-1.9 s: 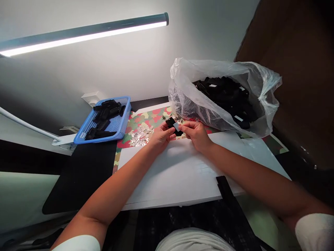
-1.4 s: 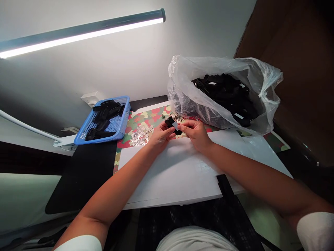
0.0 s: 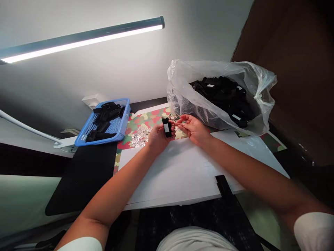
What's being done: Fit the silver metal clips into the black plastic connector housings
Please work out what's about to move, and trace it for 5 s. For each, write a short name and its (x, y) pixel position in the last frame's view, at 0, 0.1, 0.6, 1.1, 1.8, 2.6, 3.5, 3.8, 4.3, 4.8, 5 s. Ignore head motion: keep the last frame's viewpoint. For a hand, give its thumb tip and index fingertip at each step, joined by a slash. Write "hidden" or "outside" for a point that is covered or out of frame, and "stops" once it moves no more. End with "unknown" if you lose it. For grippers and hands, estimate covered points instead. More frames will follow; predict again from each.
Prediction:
black plastic connector housing with white label: (167, 128) (167, 128) (169, 126) (173, 128) (168, 126) (165, 123) (174, 129) (180, 132) stops
left hand: (166, 124)/(172, 123) (166, 125)/(173, 123) (174, 128)/(171, 126) (176, 128)/(177, 123) (169, 125)/(171, 124) (169, 124)/(168, 121) (176, 146)/(173, 126) (177, 128)/(178, 122) (179, 133)/(179, 126) (181, 137)/(180, 133) (182, 137)/(180, 133)
right hand: (180, 124)/(182, 118) (180, 122)/(185, 120) (178, 125)/(182, 123) (179, 126)/(180, 126) (177, 131)/(177, 134) (175, 131)/(171, 129) (179, 123)/(179, 119) (177, 125)/(174, 119) (178, 128)/(173, 124) (178, 131)/(174, 126) (178, 132)/(174, 126)

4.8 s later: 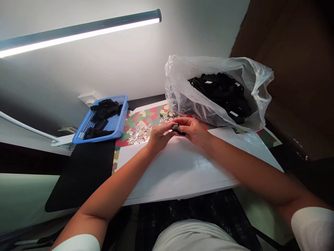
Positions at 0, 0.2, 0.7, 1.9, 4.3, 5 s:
black plastic connector housing with white label: (179, 130) (179, 130) (177, 125) (176, 123) (174, 135) (160, 128)
left hand: (179, 134)/(178, 130) (179, 134)/(178, 130) (174, 126)/(174, 120) (170, 118)/(169, 121) (174, 126)/(167, 131) (145, 121)/(150, 127)
right hand: (176, 128)/(172, 123) (176, 128)/(172, 123) (171, 133)/(169, 118) (176, 126)/(172, 119) unknown

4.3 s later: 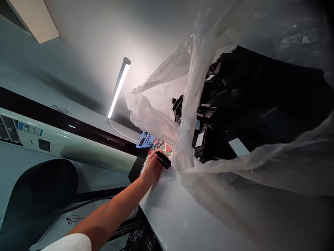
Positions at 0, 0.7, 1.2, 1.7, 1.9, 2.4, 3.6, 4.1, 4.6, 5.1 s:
black plastic connector housing with white label: (163, 160) (146, 154) (133, 158) (140, 184) (141, 180) (145, 167) (155, 147) (160, 148) (161, 149) (159, 150)
black plastic connector housing: hidden hidden (150, 183) (149, 178) (149, 177) (148, 172) hidden hidden hidden hidden
small bunch of silver metal clips: hidden hidden hidden hidden hidden (162, 144) (174, 173) stops
left hand: (158, 153)/(161, 154) (136, 148)/(144, 150) (121, 151)/(138, 149) (132, 184)/(146, 177) (133, 180)/(148, 173) (136, 163)/(149, 160) (148, 139)/(157, 142) (155, 139)/(160, 142) (155, 141)/(162, 143) (152, 142)/(160, 143)

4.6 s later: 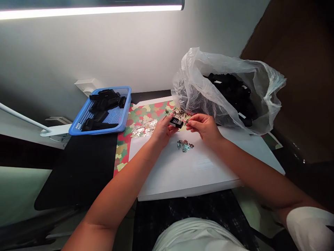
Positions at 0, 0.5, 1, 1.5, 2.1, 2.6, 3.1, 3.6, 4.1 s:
black plastic connector housing with white label: (176, 122) (176, 123) (175, 122) (176, 115) (184, 123) (184, 125) (188, 131) (187, 129) (185, 126)
silver metal clip: (186, 123) (185, 123) (185, 124) (187, 120) (191, 118) (189, 118) (190, 126) (191, 124) (193, 123)
left hand: (174, 112)/(173, 117) (174, 111)/(175, 115) (173, 112)/(172, 117) (176, 116)/(173, 110) (191, 129)/(181, 123) (191, 131)/(181, 125) (193, 137)/(184, 132) (192, 136)/(182, 131) (192, 133)/(181, 127)
right hand: (187, 121)/(189, 122) (186, 122)/(188, 124) (184, 124)/(187, 126) (187, 118)/(190, 123) (192, 118)/(193, 123) (188, 120)/(189, 120) (186, 128)/(188, 130) (191, 128)/(190, 131) (192, 127)/(190, 129)

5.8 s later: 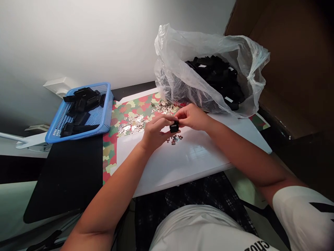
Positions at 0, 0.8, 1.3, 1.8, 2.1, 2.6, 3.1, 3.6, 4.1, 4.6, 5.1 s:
black plastic connector housing with white label: (174, 126) (184, 125) (175, 129) (172, 123) (174, 120) (174, 123) (176, 123) (176, 124) (197, 74) hidden hidden
black plastic connector housing: hidden hidden hidden hidden hidden (193, 117) (193, 117) (193, 117) (193, 117) (193, 117) (160, 112)
left hand: (181, 132)/(171, 128) (170, 121)/(171, 121) (165, 118)/(169, 121) (161, 116)/(164, 117) (163, 115)/(165, 117) (163, 115)/(164, 119) (166, 116)/(167, 119) (168, 118)/(166, 124) (159, 111)/(162, 116) (164, 116)/(166, 119) (162, 114)/(161, 110)
right hand: (176, 124)/(172, 124) (171, 119)/(173, 117) (172, 119)/(168, 121) (167, 128)/(164, 113) (169, 126)/(165, 111) (170, 129)/(163, 113) (172, 129)/(163, 113) (173, 132)/(163, 113) (201, 78)/(196, 70) (193, 101)/(189, 98) (165, 123)/(163, 111)

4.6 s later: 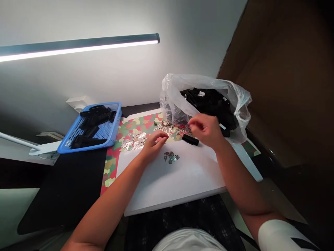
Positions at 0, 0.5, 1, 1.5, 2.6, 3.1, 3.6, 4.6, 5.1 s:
black plastic connector housing: (190, 139) (163, 135) (148, 128) (155, 127) (160, 132) (163, 134) (161, 133) stops
left hand: (167, 137)/(168, 139) (165, 136)/(165, 131) (152, 127)/(149, 125) (156, 124)/(153, 123) (163, 129)/(161, 127) (166, 130)/(163, 127) (164, 129)/(161, 127) stops
right hand: (192, 127)/(189, 124) (167, 144)/(166, 132) (169, 154)/(168, 150) (261, 169)/(254, 166) (248, 178)/(239, 165) (252, 180)/(244, 169) (249, 172)/(240, 166) (250, 167)/(243, 169) (227, 156)/(224, 154)

